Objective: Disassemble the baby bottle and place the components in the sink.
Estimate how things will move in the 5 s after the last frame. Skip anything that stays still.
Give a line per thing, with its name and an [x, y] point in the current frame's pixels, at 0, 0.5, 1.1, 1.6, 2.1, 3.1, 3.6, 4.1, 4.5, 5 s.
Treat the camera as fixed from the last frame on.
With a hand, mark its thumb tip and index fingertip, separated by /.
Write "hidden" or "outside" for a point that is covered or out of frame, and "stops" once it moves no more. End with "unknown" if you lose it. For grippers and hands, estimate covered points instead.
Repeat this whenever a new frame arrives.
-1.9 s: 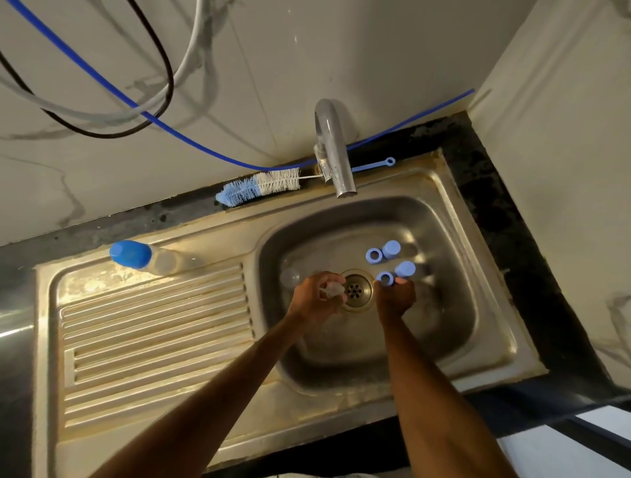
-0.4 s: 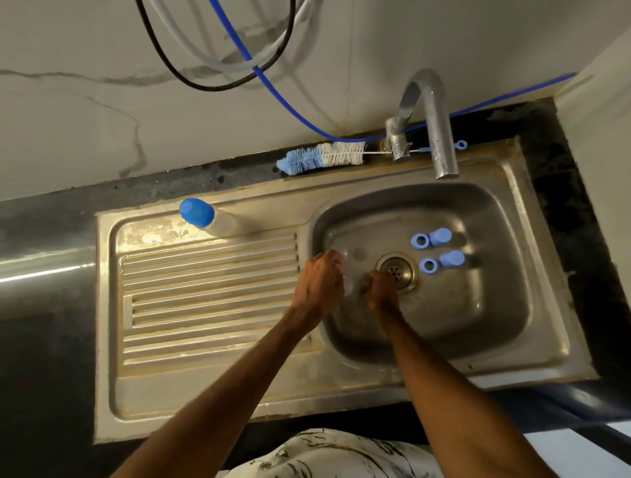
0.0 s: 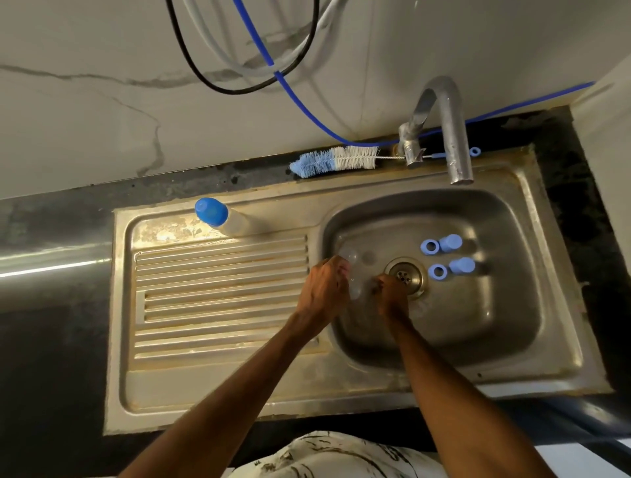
clear printed baby bottle body: [232, 223] [232, 223] hidden hidden [301, 278] [343, 283] [336, 260] [365, 256] [378, 259] [385, 267]
dark blue bottle cap: [211, 211] [211, 211] [211, 211] [225, 218] [321, 269] [392, 297] [446, 265] [456, 286] [466, 289] [465, 287]
bright blue screw ring: hidden hidden hidden hidden [311, 283] [367, 299] [360, 267] [388, 256] [396, 251] [406, 258]
clear bottle nipple: hidden hidden hidden hidden hidden hidden [380, 257] [404, 249] [408, 239] [417, 247]
left hand: [341, 269]/[347, 274] [333, 266]/[335, 264] [236, 221]/[198, 190] [239, 231]/[224, 209] [321, 313]/[306, 255] [376, 320]/[363, 304] [372, 290]/[356, 257] [397, 273]/[377, 252] [410, 267]/[388, 246] [417, 274]/[398, 254]
right hand: [380, 287]/[373, 291] [378, 282]/[378, 281] [329, 281]/[319, 278] [331, 293]/[321, 289] [302, 304]/[312, 271] [399, 290]/[377, 283] [454, 261]/[439, 256] [449, 282]/[458, 285] [457, 289]/[474, 292] [463, 291]/[478, 286]

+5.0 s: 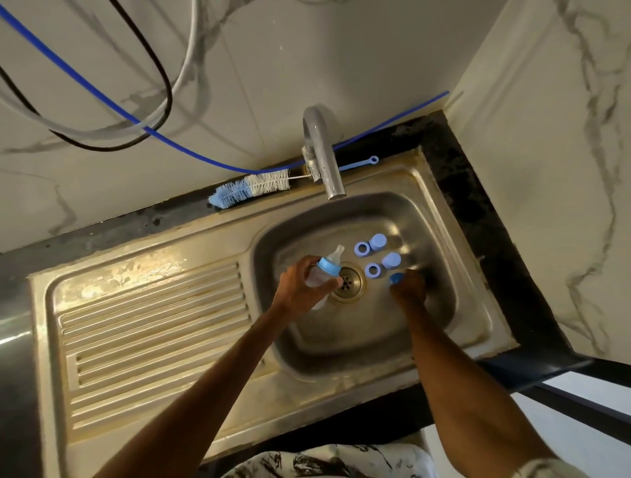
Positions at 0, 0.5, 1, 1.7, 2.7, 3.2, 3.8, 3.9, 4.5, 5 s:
clear printed baby bottle body: [317, 277] [316, 293] [303, 320] [280, 324] [291, 304] [276, 298] [304, 325] [310, 340] hidden hidden
bright blue screw ring: [328, 266] [329, 283] [324, 309] [315, 313] [323, 303] [338, 306] [341, 314] [340, 315] [349, 316] [346, 314]
clear bottle nipple: [336, 254] [337, 270] [342, 298] [334, 307] [344, 300] [359, 305] [358, 315] [357, 317] [363, 314] [360, 311]
left hand: [339, 279]/[322, 264] [336, 299]/[326, 285] [320, 347]/[298, 298] [298, 350]/[289, 311] [267, 297]/[282, 293] [254, 279]/[259, 292] [312, 342]/[289, 304] [318, 350]/[293, 318] [311, 328]/[296, 316] [314, 333]/[299, 319]
right hand: [395, 284]/[408, 276] [373, 278]/[379, 285] [322, 311]/[320, 312] [311, 326]/[309, 325] [325, 309]/[321, 296] [336, 322]/[337, 285] [336, 325]/[343, 307] [333, 327]/[342, 309] [344, 317]/[349, 308] [342, 314]/[346, 306]

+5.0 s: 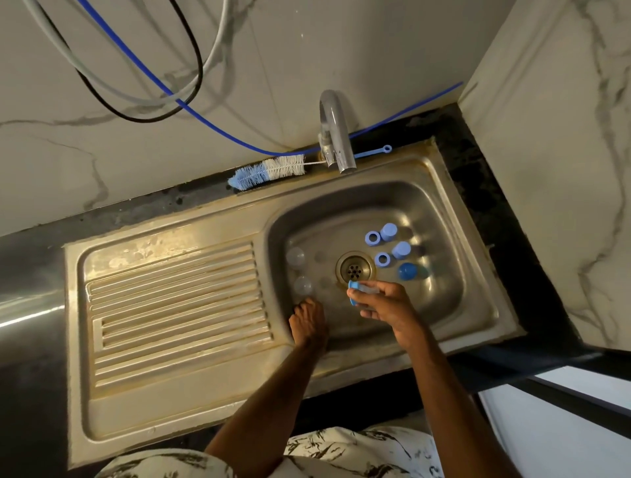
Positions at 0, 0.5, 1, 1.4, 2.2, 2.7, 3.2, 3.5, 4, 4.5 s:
bright blue screw ring: [354, 292] [349, 292] [344, 298] [322, 285] [290, 282] [307, 233] [346, 243] [349, 242] [328, 234] [330, 264]
clear bottle nipple: [368, 290] [363, 290] [359, 296] [300, 296] [314, 261] [326, 229] hidden hidden hidden hidden
left hand: [323, 315]/[308, 302] [325, 323]/[309, 302] [345, 328]/[318, 288] [327, 299]/[324, 272] [287, 265]/[307, 278] [303, 200]/[315, 239] [370, 234]/[343, 215] [347, 227]/[338, 209] [324, 193]/[331, 245] [324, 234]/[339, 267]
right hand: [349, 291]/[354, 285] [344, 292]/[350, 284] [340, 300]/[346, 290] [347, 293]/[344, 284] [287, 278]/[301, 265] [328, 241]/[330, 211] [354, 245]/[355, 246] [367, 233]/[365, 236] [344, 238]/[341, 232] [338, 263]/[330, 262]

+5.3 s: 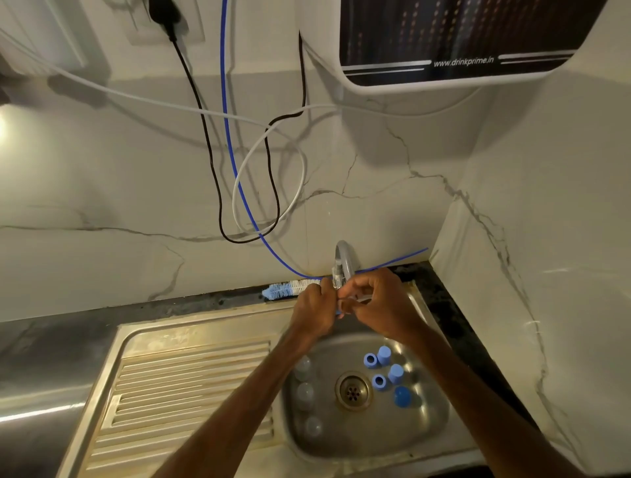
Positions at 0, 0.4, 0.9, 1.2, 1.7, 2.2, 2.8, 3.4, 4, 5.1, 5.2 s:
bright blue screw ring: [338, 307] [341, 303] [342, 296] [342, 292] [343, 286] [356, 296] [372, 291] [389, 318] [397, 360] [392, 360] [388, 369]
clear bottle nipple: hidden hidden hidden hidden hidden [352, 298] [358, 291] [347, 324] [348, 359] [349, 381] [349, 393]
left hand: [334, 290]/[331, 295] [343, 306]/[335, 303] [332, 293]/[329, 298] [331, 303]/[321, 280] [348, 286]/[351, 299] [374, 303]/[369, 285] [376, 297]/[371, 272] [351, 330]/[354, 321] [363, 363]/[359, 358] [342, 382]/[346, 378] [342, 397]/[347, 395]
right hand: [340, 305]/[339, 294] [342, 293]/[338, 285] [342, 297]/[347, 287] [346, 302]/[343, 291] [355, 294]/[355, 284] [370, 295]/[362, 292] [380, 289]/[370, 287] [393, 313]/[387, 307] [391, 348]/[394, 346] [393, 351]/[389, 352] [387, 357]/[384, 361]

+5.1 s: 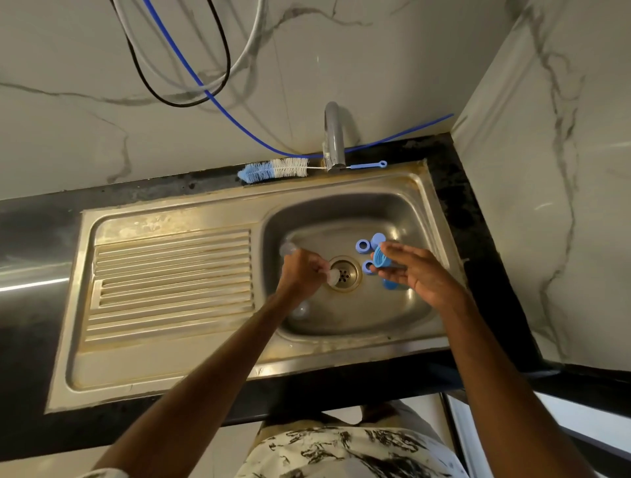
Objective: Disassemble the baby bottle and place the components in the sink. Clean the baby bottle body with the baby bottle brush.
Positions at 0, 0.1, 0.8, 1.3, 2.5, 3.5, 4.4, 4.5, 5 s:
bright blue screw ring: [382, 256] [377, 264] [370, 283] [368, 290] hidden [371, 292] stops
clear bottle nipple: [331, 276] [331, 285] hidden hidden hidden hidden hidden [321, 305] [321, 305]
left hand: [324, 277]/[328, 273] [324, 289]/[329, 287] [333, 306]/[332, 301] [335, 301]/[337, 293] [278, 278]/[290, 267] [281, 265]/[284, 260] [250, 239]/[250, 242] [251, 238]/[251, 239] [282, 233]/[278, 230]
right hand: [383, 248]/[379, 248] [376, 254]/[373, 256] [361, 290]/[367, 279] [371, 288]/[372, 282] [336, 278]/[326, 277] [339, 270]/[337, 261] [319, 248]/[314, 240] [317, 247]/[310, 240] [344, 191]/[353, 170]

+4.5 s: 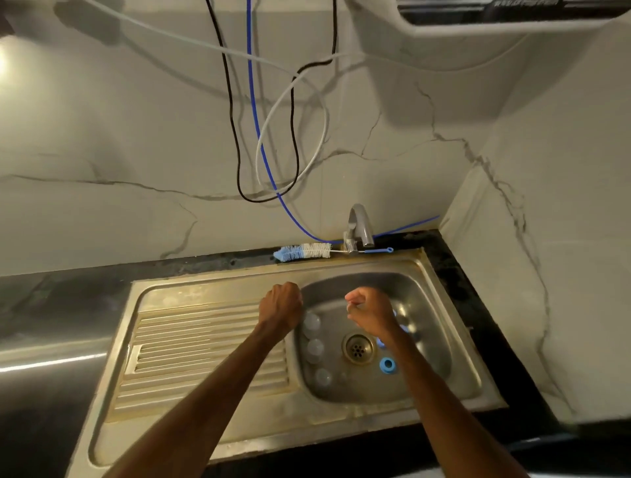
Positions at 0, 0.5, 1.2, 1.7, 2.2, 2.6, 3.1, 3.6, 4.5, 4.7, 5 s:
blue and white bottle brush: [326, 250] [326, 250] [329, 252] [333, 260] [326, 276] [300, 272] [329, 280] [324, 284] [325, 264] [329, 271] [327, 261]
clear baby bottle body: [312, 322] [312, 322] hidden hidden [304, 305] [255, 260] [256, 215] [258, 205] [278, 215] [273, 207] [281, 205]
left hand: [297, 300]/[297, 302] [314, 302]/[310, 299] [314, 302]/[311, 301] [315, 320]/[315, 307] [303, 280]/[305, 283] [244, 235]/[265, 241] [249, 197]/[267, 208] [270, 194]/[257, 199] [287, 198]/[287, 211] [280, 189]/[269, 197] [291, 189]/[284, 196]
right hand: [352, 309]/[346, 302] [366, 267]/[371, 252] [361, 262]/[363, 248] [361, 275]/[360, 276] [356, 304]/[352, 303] [337, 303]/[332, 303] [366, 315]/[358, 313] [364, 316]/[356, 314] [368, 310]/[365, 334] [367, 323]/[379, 345] [364, 308]/[357, 314]

